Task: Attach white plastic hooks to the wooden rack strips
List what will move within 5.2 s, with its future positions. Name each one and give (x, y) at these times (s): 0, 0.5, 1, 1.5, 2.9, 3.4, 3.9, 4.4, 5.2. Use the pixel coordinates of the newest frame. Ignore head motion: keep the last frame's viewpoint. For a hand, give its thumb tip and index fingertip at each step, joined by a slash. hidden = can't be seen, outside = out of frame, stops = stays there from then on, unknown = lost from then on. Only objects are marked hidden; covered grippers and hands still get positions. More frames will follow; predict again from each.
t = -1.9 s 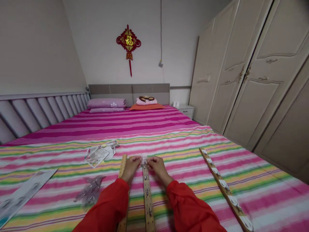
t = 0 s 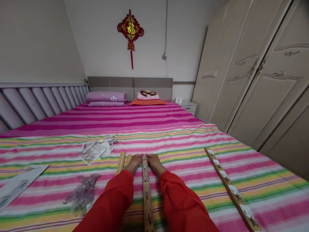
wooden rack strip with clear hooks: (146, 191) (146, 191) (146, 191) (146, 191) (199, 187) (220, 194) (230, 202) (235, 208) (235, 208)
dotted wooden rack strip: (127, 161) (127, 161) (127, 161) (127, 161) (127, 161) (127, 161) (127, 161) (127, 161) (135, 214)
clear adhesive hook: (144, 157) (144, 157) (144, 159) (144, 159) (190, 145) (206, 154) (205, 154) (201, 154) (201, 154)
left hand: (148, 158)/(148, 155) (146, 157)/(146, 153) (141, 167)/(140, 163) outside/(67, 225) (72, 227)/(75, 224) unknown

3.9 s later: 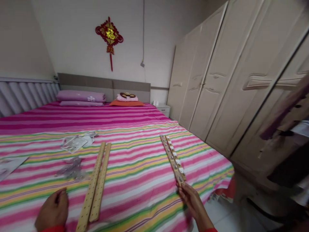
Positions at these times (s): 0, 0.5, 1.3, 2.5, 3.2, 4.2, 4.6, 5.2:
dotted wooden rack strip: (101, 179) (101, 179) (114, 178) (117, 178) stops
clear adhesive hook: hidden hidden (82, 179) (79, 179) (81, 184) (72, 187) (74, 184) (83, 182)
left hand: (65, 192)/(65, 190) (63, 193)/(65, 190) (63, 195)/(66, 191) (75, 177)/(76, 175) (73, 181)/(71, 180) (64, 184)/(63, 183) (62, 185)/(58, 186) (78, 185)/(79, 184)
right hand: (182, 185)/(181, 183) (140, 210)/(140, 215) (106, 212)/(109, 218) (124, 198)/(126, 206) (90, 188)/(90, 184) (81, 184)/(78, 186) (83, 179)/(80, 188) (81, 182)/(85, 180)

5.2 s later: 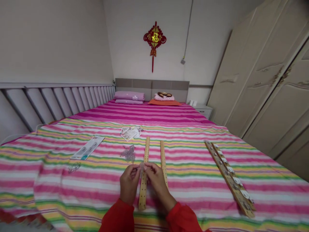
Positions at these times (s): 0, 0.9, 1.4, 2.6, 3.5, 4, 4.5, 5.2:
clear adhesive hook: (142, 166) (168, 191) (167, 197) (167, 200) (170, 205) (171, 197) stops
clear adhesive hook: hidden (131, 170) (131, 170) (131, 170) (131, 170) (131, 170) (131, 170) (150, 169)
left hand: (141, 168)/(140, 167) (168, 188)/(163, 187) (166, 194)/(163, 197) (166, 191)/(163, 202) unknown
right hand: (144, 166)/(144, 165) (171, 180)/(170, 183) (170, 185)/(170, 190) (171, 186)/(171, 191) (170, 203)/(169, 213) (171, 197)/(171, 204) (176, 196)/(173, 210) (177, 188)/(174, 189)

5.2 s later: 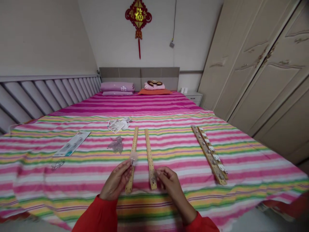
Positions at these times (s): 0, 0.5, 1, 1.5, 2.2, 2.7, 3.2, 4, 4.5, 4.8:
clear adhesive hook: (134, 157) (152, 160) (151, 161) (151, 162) stops
left hand: (130, 164)/(130, 160) (151, 163)/(149, 162) (151, 161)/(151, 161) (151, 162)/(149, 162) (151, 163)/(148, 163) (150, 159)/(146, 164) (149, 159)/(146, 163) (148, 155)/(147, 161) (122, 149)/(120, 150) (121, 152)/(120, 153)
right hand: (158, 171)/(157, 172) (154, 161)/(155, 163) (153, 161)/(154, 161) (153, 163)/(154, 163) (154, 164)/(154, 163) (154, 164)/(152, 160) (152, 166)/(152, 160) (154, 168)/(152, 160) (155, 164)/(154, 161) (156, 163)/(155, 163)

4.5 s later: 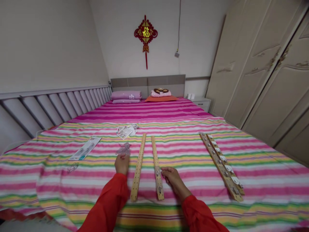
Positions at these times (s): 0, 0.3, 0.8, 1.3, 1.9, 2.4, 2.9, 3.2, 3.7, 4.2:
clear adhesive hook: hidden (124, 155) (127, 156) (128, 157) (146, 161) (163, 172) (160, 171) (160, 171) (161, 176) (159, 167)
left hand: (130, 155)/(128, 156) (129, 158)/(128, 159) (124, 162)/(123, 159) (127, 161)/(125, 160) (145, 165)/(146, 166) (155, 175)/(159, 176) (152, 172)/(154, 174) (153, 171)/(155, 174) (157, 174)/(160, 176) (156, 161)/(156, 156)
right hand: (162, 172)/(161, 169) (162, 171)/(162, 171) (162, 170)/(162, 171) (163, 170)/(162, 170) (162, 167)/(162, 170) (170, 163)/(163, 163) (171, 165)/(166, 168) (164, 173)/(161, 167) (163, 170)/(163, 177) (161, 163)/(163, 165)

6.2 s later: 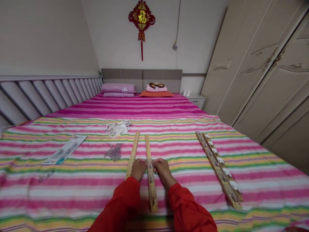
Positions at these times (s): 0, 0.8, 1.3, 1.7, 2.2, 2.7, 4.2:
left hand: (148, 164)/(146, 163) (148, 159)/(147, 163) (148, 157)/(145, 162) (152, 164)/(148, 163) (153, 168)/(150, 164) (153, 173)/(152, 169) (135, 154)/(133, 155)
right hand: (153, 162)/(154, 163) (151, 158)/(153, 164) (151, 157)/(153, 163) (151, 156)/(153, 165) (151, 158)/(154, 166) (153, 161)/(156, 170) (158, 158)/(159, 164)

